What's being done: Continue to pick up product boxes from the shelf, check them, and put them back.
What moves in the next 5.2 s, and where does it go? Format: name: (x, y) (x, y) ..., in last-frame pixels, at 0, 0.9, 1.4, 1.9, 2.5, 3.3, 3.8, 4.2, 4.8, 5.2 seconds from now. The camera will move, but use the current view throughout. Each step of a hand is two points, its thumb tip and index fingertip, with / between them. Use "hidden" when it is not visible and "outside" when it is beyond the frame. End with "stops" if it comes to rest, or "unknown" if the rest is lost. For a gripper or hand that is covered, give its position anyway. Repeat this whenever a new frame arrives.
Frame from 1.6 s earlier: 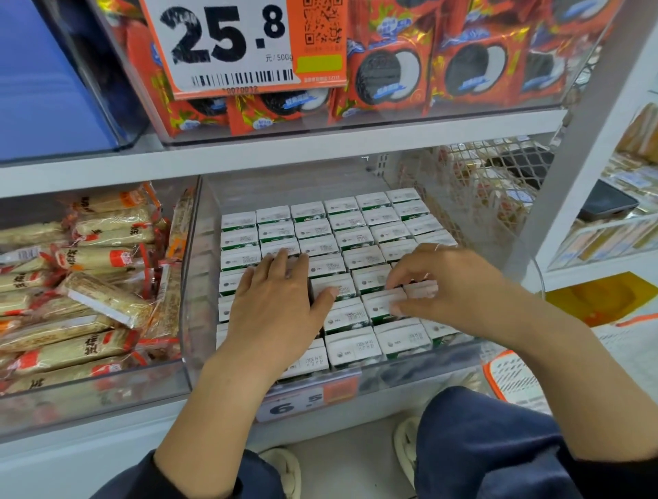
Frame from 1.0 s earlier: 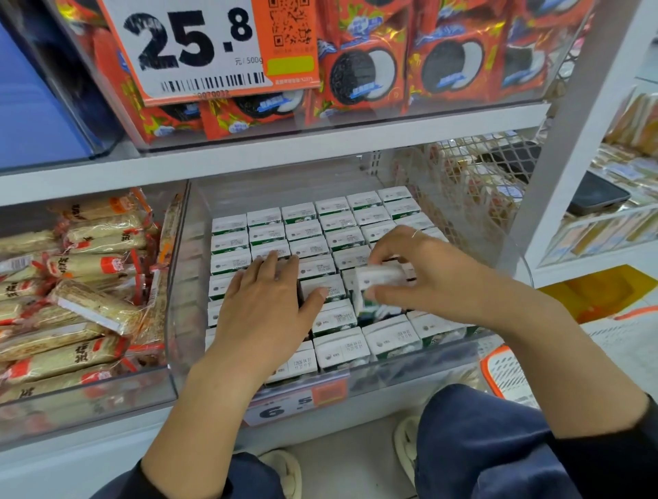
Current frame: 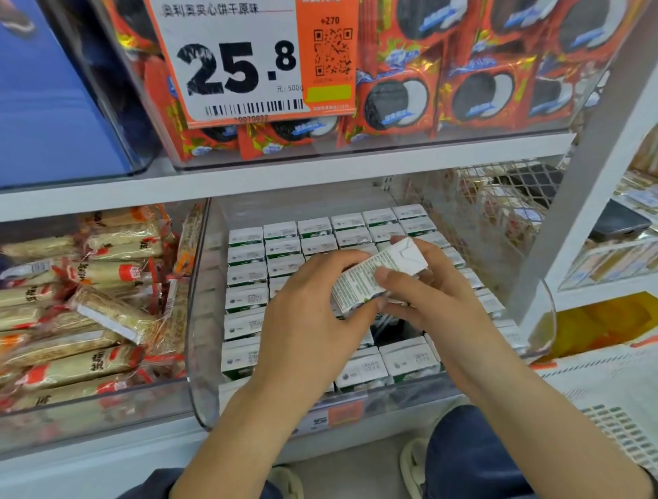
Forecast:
small grape juice carton: (378, 276) (381, 263) (383, 265) (361, 257) (361, 273) (389, 282) (390, 283) (393, 275) (371, 272) (387, 300)
left hand: (382, 296)/(372, 252) (365, 295)/(361, 255) (370, 290)/(366, 249) (362, 278)/(357, 240) (373, 275)/(346, 244) (356, 272)/(369, 263) (354, 267)/(374, 262) (385, 298)/(389, 278) (360, 265)/(352, 230) (404, 299)/(396, 260)
right hand: (378, 270)/(385, 240) (360, 295)/(397, 211) (366, 295)/(397, 221) (370, 287)/(360, 261) (377, 290)/(378, 246) (391, 294)/(388, 250) (371, 297)/(383, 255) (421, 248)/(402, 255) (415, 269)/(397, 258) (433, 321)/(420, 296)

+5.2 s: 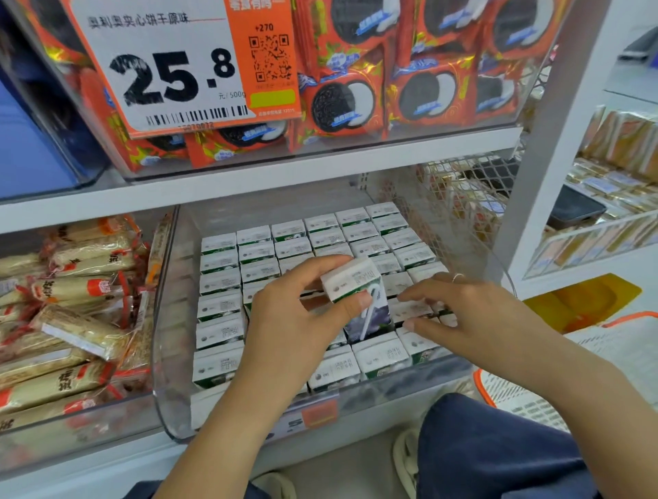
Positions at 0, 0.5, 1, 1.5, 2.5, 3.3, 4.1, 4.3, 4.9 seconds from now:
small grape juice carton: (358, 298) (368, 318) stops
small grape juice carton: (381, 355) (381, 355) (386, 353) (372, 315) (341, 265) (360, 265) (359, 274) (363, 261) (353, 265)
left hand: (369, 296)/(359, 258) (387, 326)/(382, 293) (399, 357)/(384, 323) (381, 301)/(366, 292) (362, 292)/(341, 245) (317, 252)/(334, 249) (323, 279)/(341, 252) (346, 274)/(354, 243) (341, 257)/(351, 251)
right hand: (402, 316)/(389, 292) (397, 312)/(389, 292) (398, 313)/(389, 293) (401, 289)/(395, 284) (341, 295)/(355, 238) (357, 298)/(375, 241) (370, 293)/(385, 237) (361, 285)/(397, 222) (380, 287)/(376, 232)

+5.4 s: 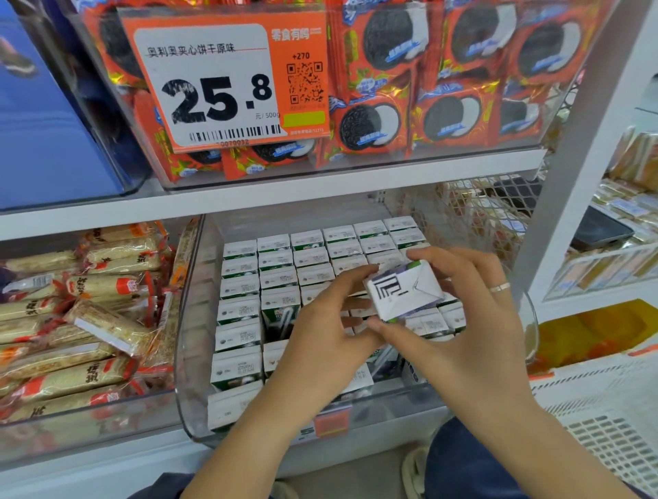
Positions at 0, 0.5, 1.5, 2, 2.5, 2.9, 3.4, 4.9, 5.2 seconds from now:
small grape juice carton: (404, 292) (407, 286) (377, 313) (386, 286) (391, 336) (398, 358) (394, 370) stops
small grape juice carton: (434, 359) (434, 359) (434, 359) (434, 359) (434, 359) (434, 359) (440, 358) (381, 296) (368, 283)
left hand: (386, 326)/(383, 266) (408, 298)/(395, 306) (364, 279)/(392, 293) (366, 289)/(366, 251) (395, 342)/(390, 305) (412, 376)/(409, 337) (403, 357)/(399, 336) (393, 315)/(378, 272) (384, 295)/(369, 267)
right hand: (370, 320)/(404, 252) (423, 265)/(416, 237) (387, 328)/(384, 286) (399, 304)/(400, 255) (433, 335)/(425, 307) (435, 360)/(422, 331) (426, 368)/(416, 338) (375, 293)/(387, 255) (381, 282)/(389, 240)

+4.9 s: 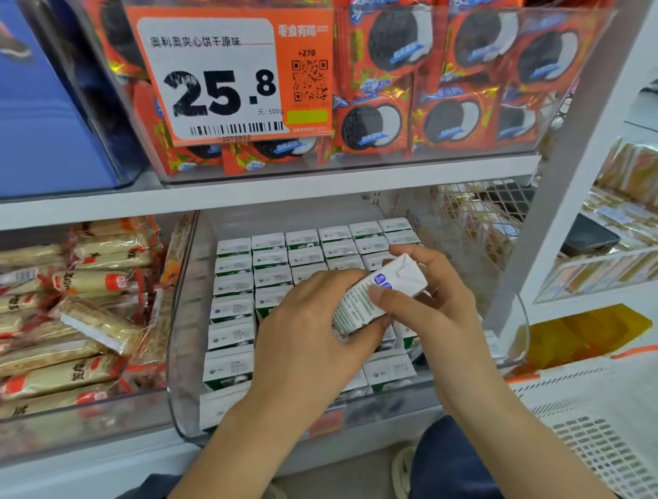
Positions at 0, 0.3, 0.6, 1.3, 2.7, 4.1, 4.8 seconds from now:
small grape juice carton: (378, 295) (366, 282) (352, 279) (362, 271) (368, 296) (357, 294) (369, 287)
left hand: (390, 315)/(375, 272) (381, 295)/(367, 267) (343, 272)/(365, 277) (339, 284)/(362, 249) (360, 329)/(349, 268) (319, 312)/(339, 250) (345, 286)/(346, 262)
right hand: (371, 293)/(385, 255) (379, 282)/(387, 240) (378, 286)/(361, 272) (366, 298)/(371, 268) (393, 315)/(398, 260) (378, 319)/(383, 266) (404, 269)/(376, 301)

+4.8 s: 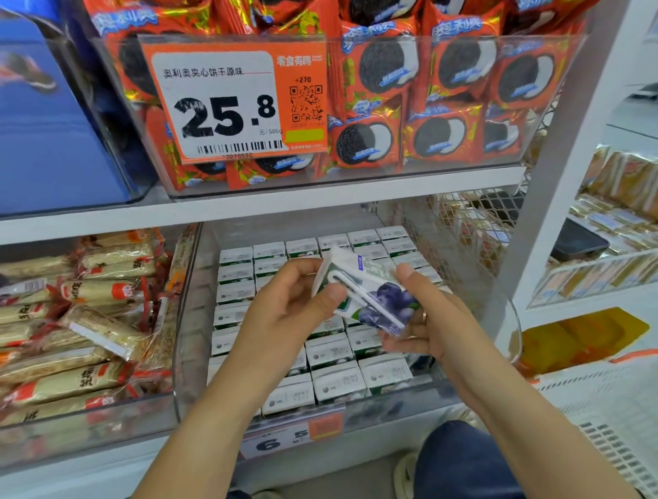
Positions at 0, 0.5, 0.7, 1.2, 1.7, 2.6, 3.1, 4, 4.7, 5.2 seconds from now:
small grape juice carton: (365, 292) (398, 307) (409, 316) (437, 350) (431, 364) stops
small grape juice carton: hidden hidden hidden hidden (413, 330) (411, 301) (401, 302) (386, 311) (416, 290) (399, 290)
left hand: (342, 292)/(344, 269) (399, 306)/(386, 279) (410, 316)/(404, 288) (450, 366)/(440, 328) (413, 323)/(410, 305) (393, 265)/(399, 272) (391, 271)/(387, 275) (405, 335)/(395, 280) (420, 345)/(403, 283) (386, 331)/(374, 271)
right hand: (398, 276)/(372, 306) (409, 329)/(402, 285) (447, 340)/(432, 301) (467, 362)/(452, 337) (441, 358)/(430, 342) (453, 324)/(450, 299) (370, 332)/(394, 269) (379, 339)/(380, 272) (407, 306)/(400, 278) (416, 310)/(415, 255)

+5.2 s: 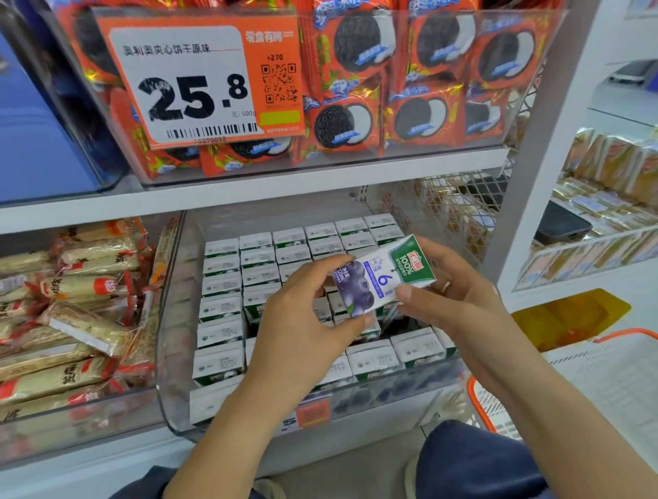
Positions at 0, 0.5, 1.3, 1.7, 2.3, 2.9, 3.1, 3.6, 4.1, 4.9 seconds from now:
small grape juice carton: (383, 276) (385, 278) (367, 278) (355, 272) (404, 276) (409, 305) (399, 318) stops
small grape juice carton: hidden hidden hidden hidden hidden (385, 293) (385, 293) (385, 293) (383, 292) (363, 274)
left hand: (371, 318)/(359, 258) (351, 312)/(360, 252) (392, 304)/(352, 229) (323, 257)/(317, 242) (373, 281)/(364, 283) (370, 324)/(353, 275) (371, 325)/(352, 276) (370, 323)/(352, 274) (371, 324)/(354, 274) (377, 308)/(352, 266)
right hand: (400, 295)/(400, 241) (406, 302)/(417, 239) (394, 287)/(378, 279) (377, 307)/(378, 255) (429, 263)/(404, 266) (408, 311)/(392, 264) (396, 312)/(375, 294) (380, 295)/(372, 277) (369, 304)/(368, 275) (411, 265)/(392, 247)

